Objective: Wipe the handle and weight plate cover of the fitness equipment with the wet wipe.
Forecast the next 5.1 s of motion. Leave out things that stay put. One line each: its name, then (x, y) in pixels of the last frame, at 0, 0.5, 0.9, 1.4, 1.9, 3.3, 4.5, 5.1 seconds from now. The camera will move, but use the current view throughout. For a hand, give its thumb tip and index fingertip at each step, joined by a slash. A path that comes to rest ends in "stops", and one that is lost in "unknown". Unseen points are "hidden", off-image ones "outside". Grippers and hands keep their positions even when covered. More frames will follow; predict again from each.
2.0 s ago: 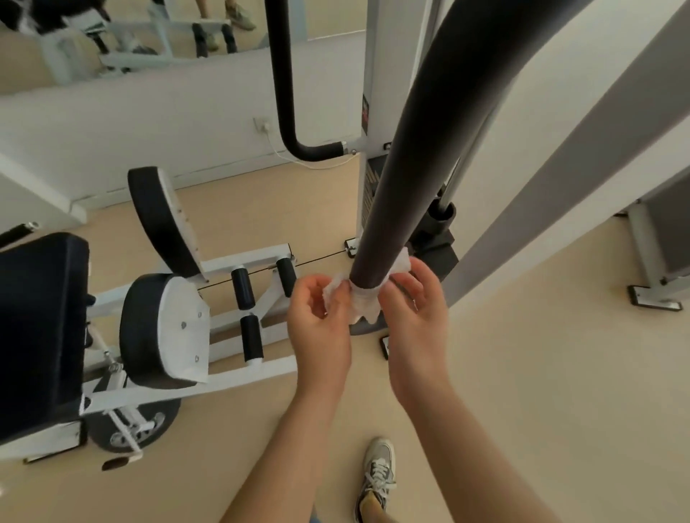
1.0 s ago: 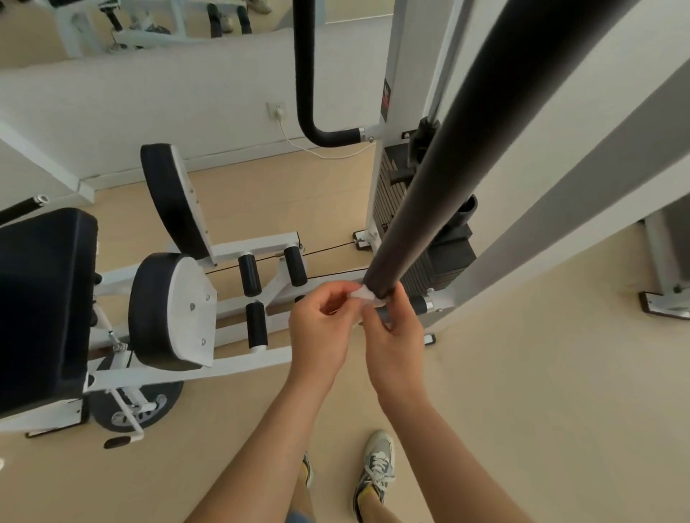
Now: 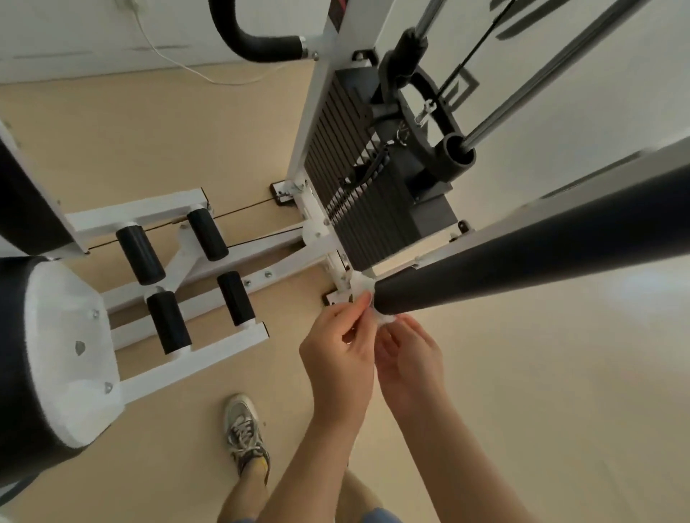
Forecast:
white wet wipe: (367, 295) (380, 322) (389, 306) (416, 275) (428, 296) hidden (375, 320) (357, 318)
left hand: (371, 308)/(367, 291) (383, 327)/(379, 318) (393, 343)/(396, 321) (416, 342)/(423, 317) (421, 316)/(436, 274) (383, 322)/(377, 321) (367, 320)/(368, 315) (352, 325)/(357, 319)
right hand: (381, 327)/(375, 318) (384, 315)/(373, 308) (395, 300)/(388, 282) (428, 275)/(419, 264) (431, 286)/(424, 267) (381, 319)/(379, 312) (383, 335)/(389, 323) (401, 318)/(388, 303)

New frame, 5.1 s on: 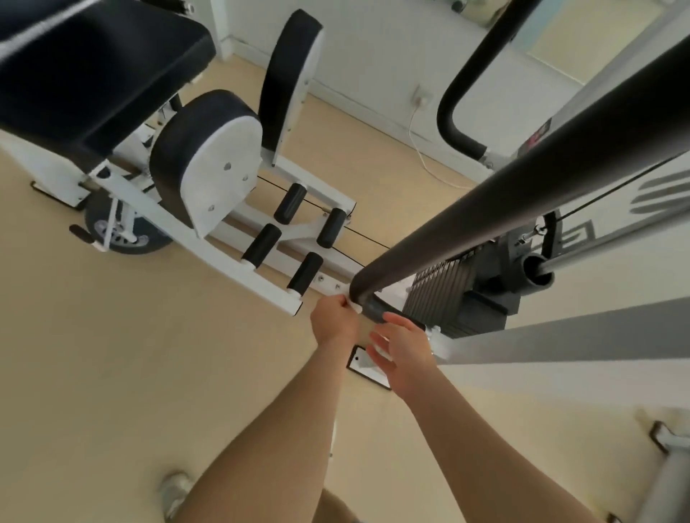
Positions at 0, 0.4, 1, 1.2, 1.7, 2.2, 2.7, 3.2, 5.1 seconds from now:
white wet wipe: (353, 305) (407, 313) outside outside hidden hidden hidden hidden hidden
left hand: (345, 304)/(353, 307) (397, 320)/(403, 325) outside outside unknown
right hand: (379, 329)/(382, 314) (400, 321)/(395, 333) outside outside unknown

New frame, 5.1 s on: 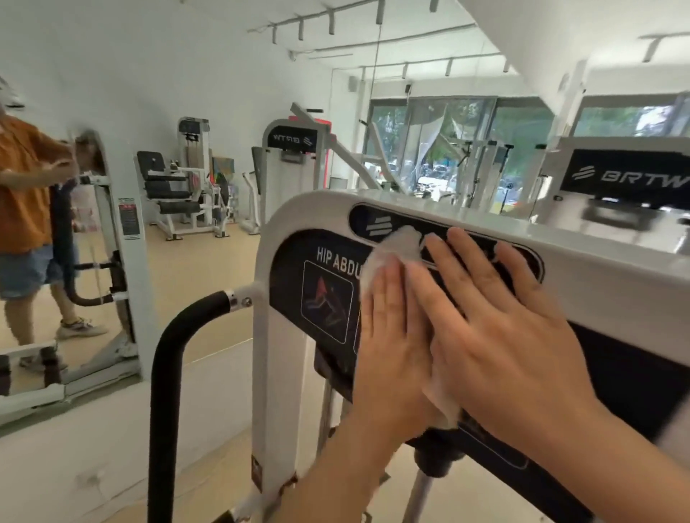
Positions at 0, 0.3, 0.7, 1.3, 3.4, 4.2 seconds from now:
white wet wipe: (397, 283) (324, 290) (259, 263) (361, 282) (336, 290) hidden
left hand: (439, 320)/(388, 257) (325, 275)/(295, 239) (291, 241)/(268, 223) (353, 190)/(352, 165) (354, 278)/(322, 250) (250, 273)/(256, 257)
right hand: (443, 316)/(428, 255) (383, 333)/(369, 284) (382, 315)/(371, 265) (479, 279)/(481, 219) (451, 407)/(436, 348) (243, 302)/(240, 252)

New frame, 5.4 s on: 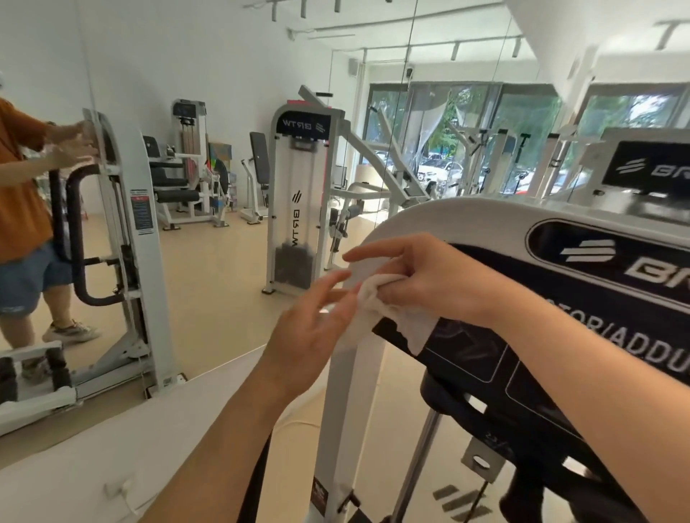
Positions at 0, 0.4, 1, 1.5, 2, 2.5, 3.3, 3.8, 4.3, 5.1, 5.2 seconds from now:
white wet wipe: (379, 305) (378, 261) (397, 261) (405, 247) (441, 240) (487, 231) outside outside outside outside outside
left hand: (359, 294)/(360, 280) (338, 276)/(343, 273) (361, 250)/(365, 255) (387, 218)/(393, 219) (510, 195)/(486, 193) (472, 205)/(495, 177) outside outside outside outside outside
right hand: (377, 294)/(343, 257) (400, 232)/(380, 202) (365, 214)/(366, 196) (391, 171)/(379, 160) (489, 182)/(467, 137) (495, 240)/(496, 224) outside outside outside outside outside

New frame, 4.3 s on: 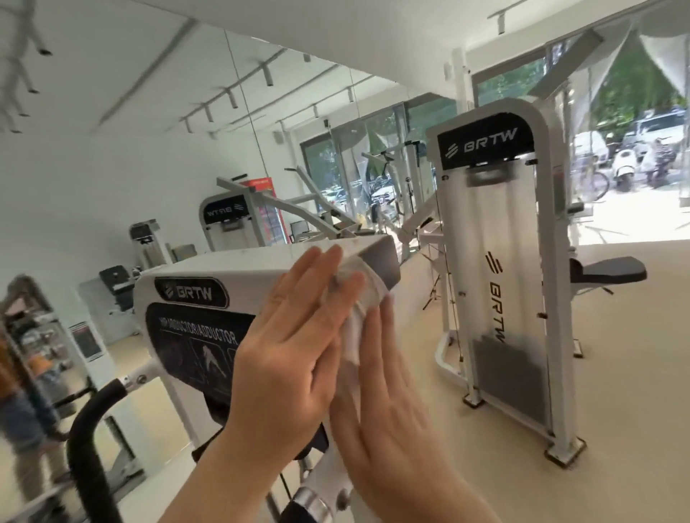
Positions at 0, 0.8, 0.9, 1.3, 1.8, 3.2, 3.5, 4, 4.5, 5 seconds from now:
white wet wipe: (359, 307) (377, 400) (366, 385) (380, 444) (381, 323) (354, 252) (343, 243) (351, 290) (308, 318) (361, 297)
left hand: (341, 310)/(349, 267) (335, 415)/(350, 401) (338, 405)/(349, 378) (357, 436)/(367, 414) (316, 328)/(319, 273) (363, 235)/(369, 224) (386, 229)/(369, 226) (372, 323)/(346, 317) (359, 348)/(342, 368) (359, 293)/(360, 302)
right hand: (333, 389)/(364, 310) (353, 422)/(412, 365) (338, 387)/(406, 330) (366, 453)/(411, 392) (396, 312)/(388, 287) (348, 227)/(325, 246) (336, 237)/(313, 242) (357, 297)/(338, 293) (308, 330)/(282, 313) (354, 299)/(345, 308)

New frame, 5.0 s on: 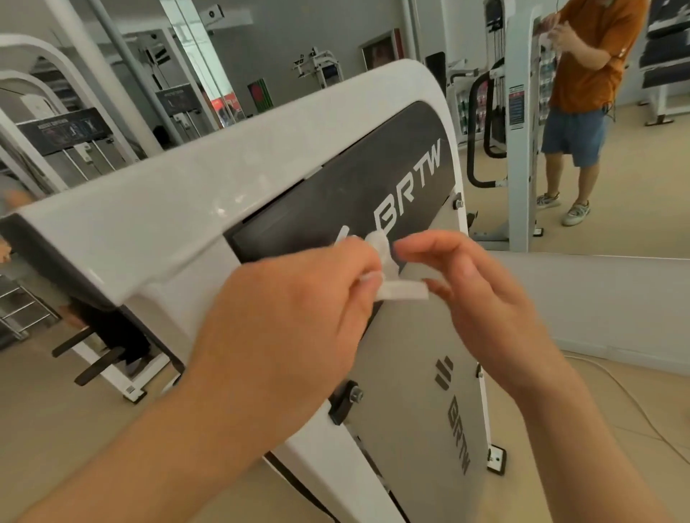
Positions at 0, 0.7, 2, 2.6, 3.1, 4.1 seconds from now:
white wet wipe: (390, 275) (404, 355) (407, 209) (398, 211) (333, 286) (255, 393)
left hand: (379, 266)/(380, 280) (346, 304)/(342, 305) (344, 289)/(349, 235) (358, 280)/(359, 226) (344, 336)/(359, 338) (297, 411)/(216, 398)
right hand: (424, 266)/(411, 268) (414, 293)/(406, 299) (375, 236)/(388, 187) (377, 237)/(379, 190) (334, 341)/(310, 275) (324, 410)/(289, 427)

